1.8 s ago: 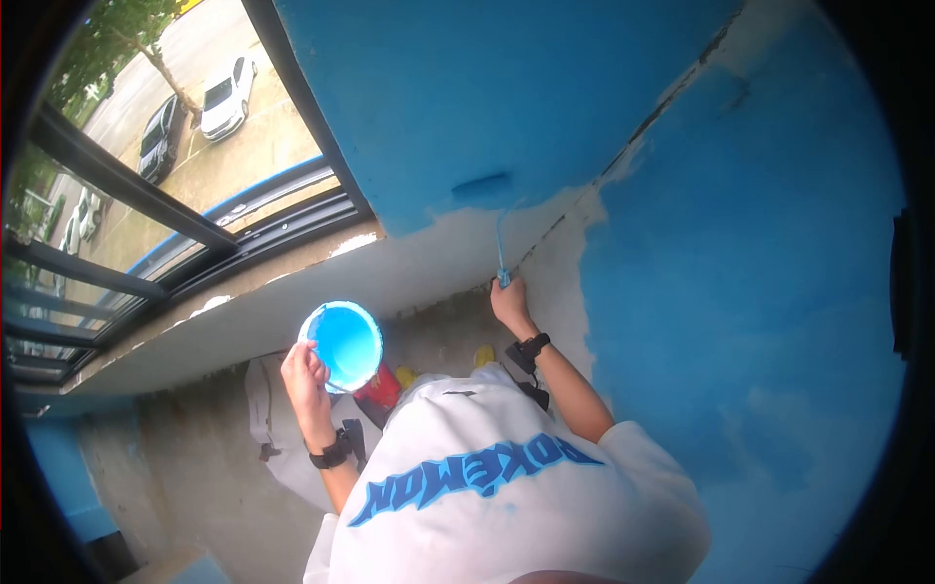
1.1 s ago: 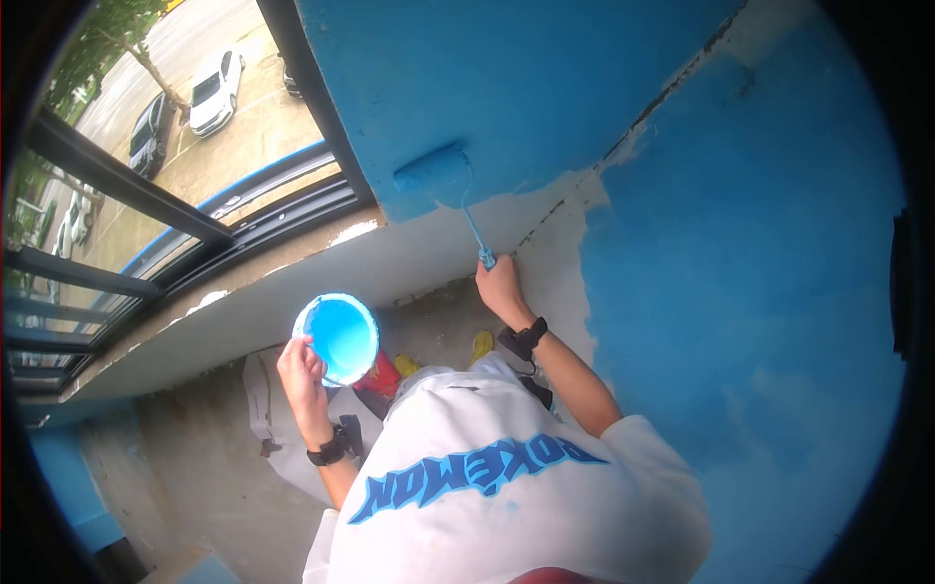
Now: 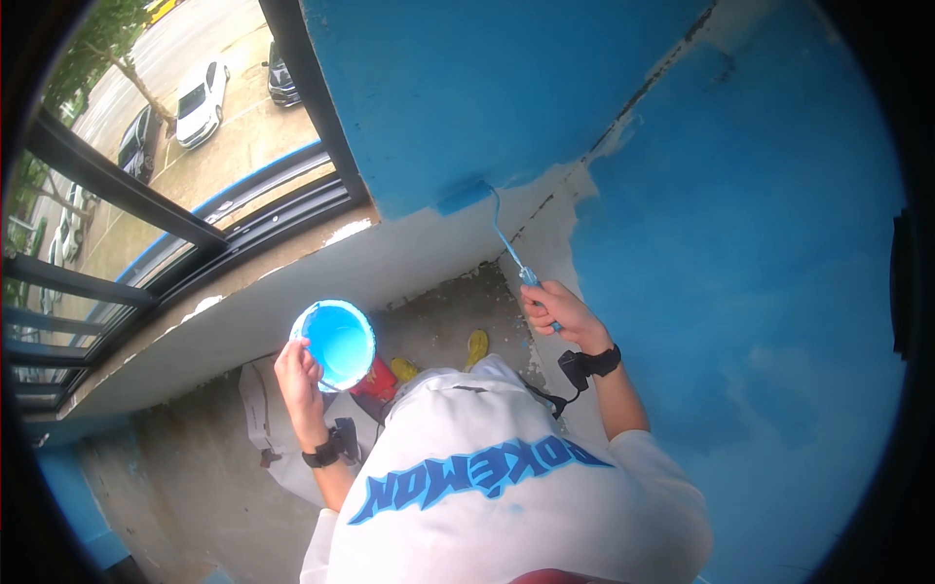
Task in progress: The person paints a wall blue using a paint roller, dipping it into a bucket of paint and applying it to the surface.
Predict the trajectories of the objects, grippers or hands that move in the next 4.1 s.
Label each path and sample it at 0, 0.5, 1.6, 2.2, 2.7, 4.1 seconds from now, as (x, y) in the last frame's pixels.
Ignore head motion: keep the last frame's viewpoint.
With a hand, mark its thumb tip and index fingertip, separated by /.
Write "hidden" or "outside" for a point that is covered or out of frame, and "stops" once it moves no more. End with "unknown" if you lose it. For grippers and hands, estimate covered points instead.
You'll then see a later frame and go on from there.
small bucket of blue paint: (333, 345) (326, 342) hidden (335, 349) (337, 343) (356, 330)
small blue paint roller: (500, 237) (449, 252) (458, 243) (429, 264) (506, 212) (535, 225)
right hand: (524, 288)/(538, 303) (460, 267)/(467, 273) (487, 274)/(493, 287) (448, 282)/(454, 290) (543, 258)/(549, 270) (531, 248)/(539, 259)

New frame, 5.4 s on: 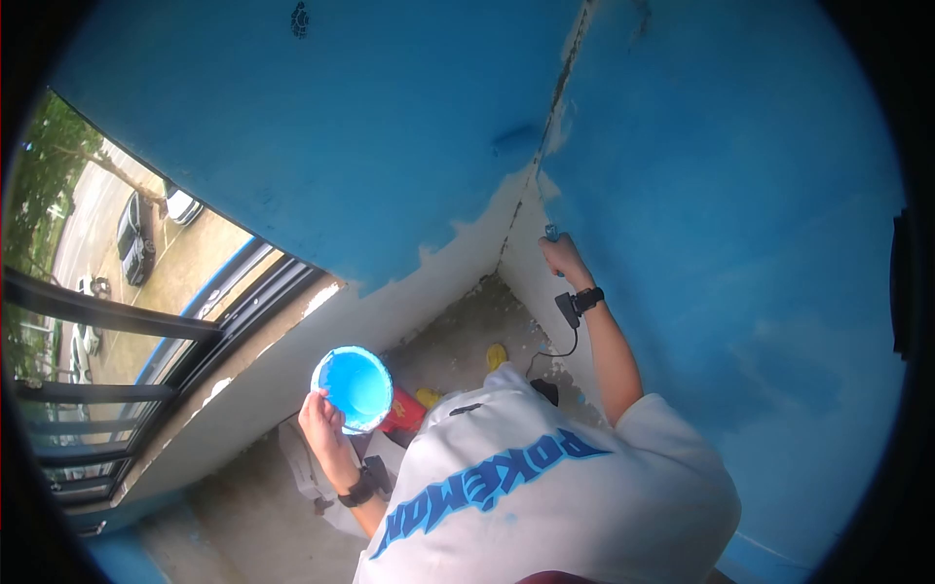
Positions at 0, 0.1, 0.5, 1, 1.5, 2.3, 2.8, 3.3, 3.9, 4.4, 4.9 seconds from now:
small bucket of blue paint: hidden hidden (354, 390) (350, 396) (346, 402) (340, 405) (336, 410) (331, 409) (332, 405) (330, 415) (325, 414)
small blue paint roller: (538, 190) (532, 199) (513, 226) (493, 236) (494, 227) (458, 253) (468, 249) (493, 234) (488, 237) (491, 237) (464, 271)
right hand: (540, 239)/(549, 252) (531, 248)/(540, 259) (500, 272)/(515, 280) (471, 284)/(492, 291) (467, 256)/(488, 267) (429, 288)/(452, 296) (442, 290)/(463, 295) (468, 249)/(487, 260) (460, 277)/(480, 285) (484, 289)/(495, 302) (481, 309)/(489, 316)

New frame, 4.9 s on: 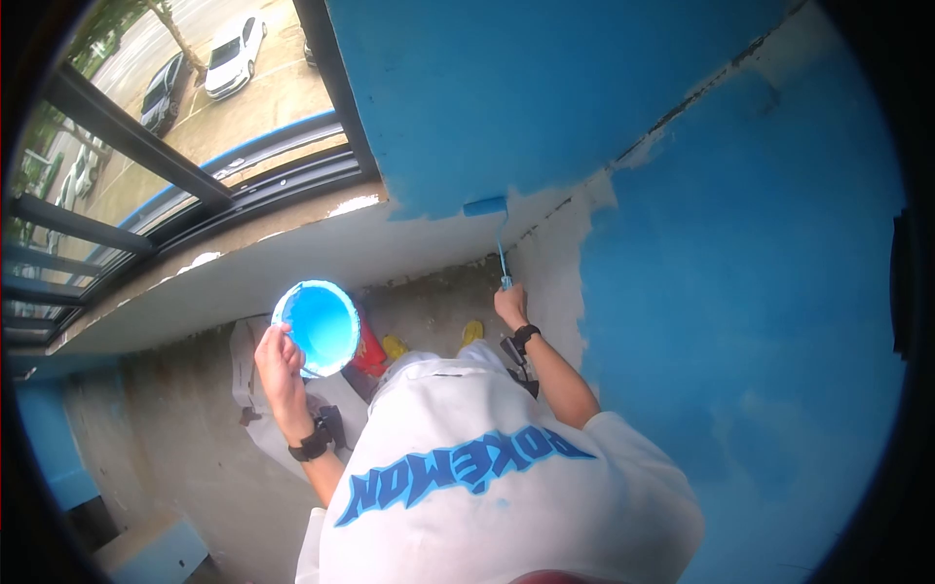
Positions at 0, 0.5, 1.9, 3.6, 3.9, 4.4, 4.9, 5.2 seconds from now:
small bucket of blue paint: (317, 328) (326, 325) (317, 338) hidden (304, 337) (296, 341) (280, 346) (290, 357)
small blue paint roller: (500, 241) (502, 232) (376, 332) hidden (337, 328) (334, 332) (315, 341) (337, 357)
left hand: (275, 327)/(288, 331) (286, 323)/(299, 328) (293, 317)/(309, 331) unknown
right hand: (501, 285)/(504, 294) (501, 278)/(505, 288) (439, 350)/(447, 347) unknown

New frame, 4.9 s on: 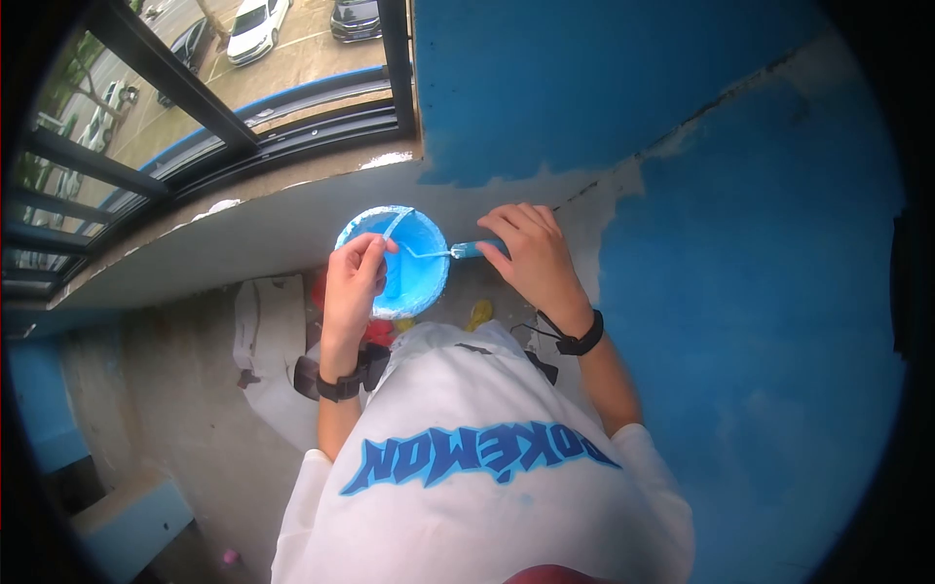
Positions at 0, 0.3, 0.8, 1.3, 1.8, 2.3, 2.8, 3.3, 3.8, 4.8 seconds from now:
small bucket of blue paint: (393, 261) (405, 270) (402, 268) (409, 273) (442, 257) (451, 269) (460, 275) (432, 284) (418, 271) (409, 265)
small blue paint roller: (435, 254) (446, 272) (442, 277) (470, 277) (481, 275) (489, 277) (494, 281) (479, 289) (474, 289) (478, 257)
left hand: (382, 240)/(397, 253) (365, 238)/(383, 250) (379, 247)/(403, 252) (380, 239)/(399, 244) (404, 236)/(424, 239) (408, 254)/(429, 255) (414, 255)/(434, 255) (392, 260)/(413, 262) (390, 256)/(409, 256) (379, 241)/(397, 241)
right hand: (492, 234)/(498, 219) (488, 292)/(503, 281) (500, 316)/(507, 313) (518, 321)/(531, 312) (527, 318)/(536, 312) (527, 307)/(535, 301) (533, 312)/(540, 306) (520, 330)/(529, 326) (520, 335)/(530, 330) (508, 322)/(518, 322)

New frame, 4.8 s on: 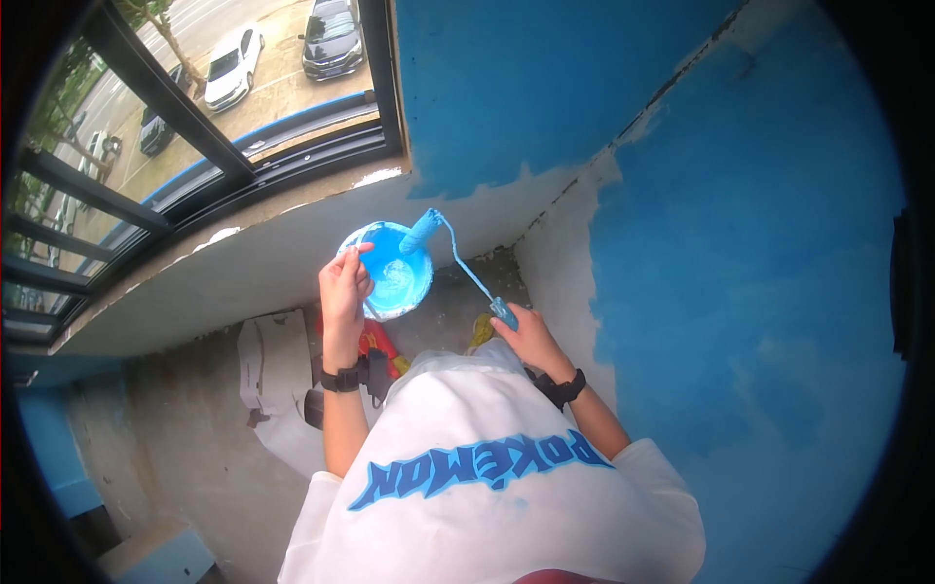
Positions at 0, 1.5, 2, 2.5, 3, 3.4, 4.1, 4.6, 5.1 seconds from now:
small bucket of blue paint: (386, 270) (335, 331) (338, 346) (349, 331) (352, 328) (354, 325) (355, 321) (341, 326) (322, 351)
small blue paint roller: (457, 260) (469, 211) (468, 229) (495, 214) (499, 221) (507, 234) (485, 208) (450, 222) (453, 227)
left hand: (355, 249)/(373, 248) (302, 324)/(317, 321) (307, 339)/(321, 333) (317, 323)/(331, 320) unknown
right hand: (495, 321)/(506, 322) (476, 254)/(492, 268) (466, 254)/(475, 262) (500, 250)/(514, 262) (493, 245)/(501, 254) (503, 258)/(512, 266) (498, 254)/(506, 269) (452, 241)/(460, 246) (459, 245)/(470, 252)

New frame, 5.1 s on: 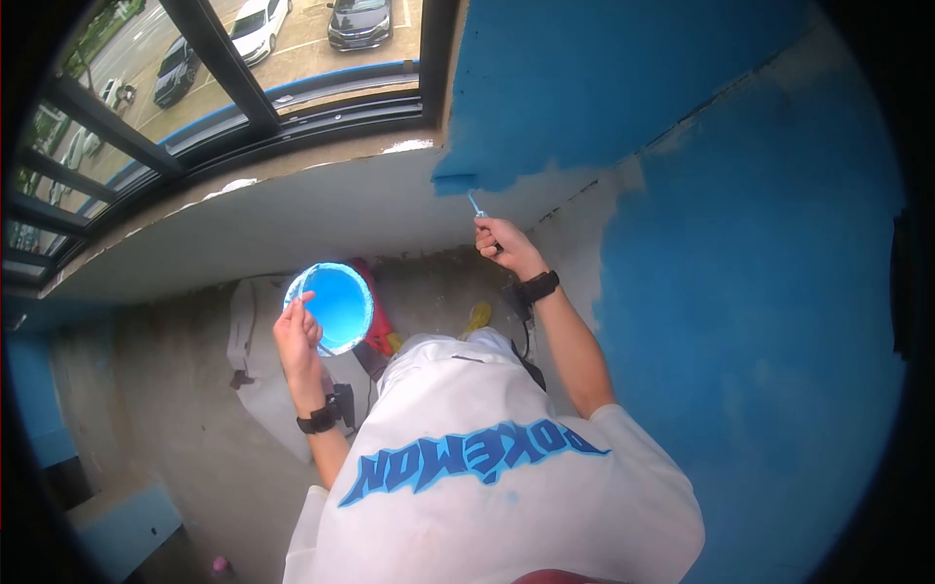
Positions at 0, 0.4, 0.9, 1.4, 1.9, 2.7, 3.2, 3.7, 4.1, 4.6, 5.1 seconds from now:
small bucket of blue paint: (329, 308) (340, 289) (334, 296) (320, 313) (358, 272) (308, 339) (329, 305) (316, 314) (303, 336) (361, 297) (362, 280)
small blue paint roller: (473, 201) (485, 190) (447, 197) (461, 219) (502, 202) (464, 216) (522, 234) (512, 210) (509, 226) (587, 214) (573, 190)
left hand: (296, 298)/(312, 294) (309, 283)/(324, 280) (306, 295)/(319, 291) (297, 306)/(312, 301) (329, 264)/(344, 264) (284, 338)/(298, 332) (291, 298)/(307, 298) (275, 309)/(291, 311) (271, 325)/(285, 325) (320, 282)/(335, 287) (320, 272)/(337, 274)
right hand: (477, 220)/(487, 227) (500, 225)/(505, 240) (454, 213)/(458, 221) (467, 235)/(473, 241) (519, 240)/(523, 254) (468, 228)/(473, 235) (534, 269)/(538, 283) (510, 230)/(513, 240) (506, 242)/(509, 249) (587, 265)/(589, 279) (578, 225)/(581, 238)

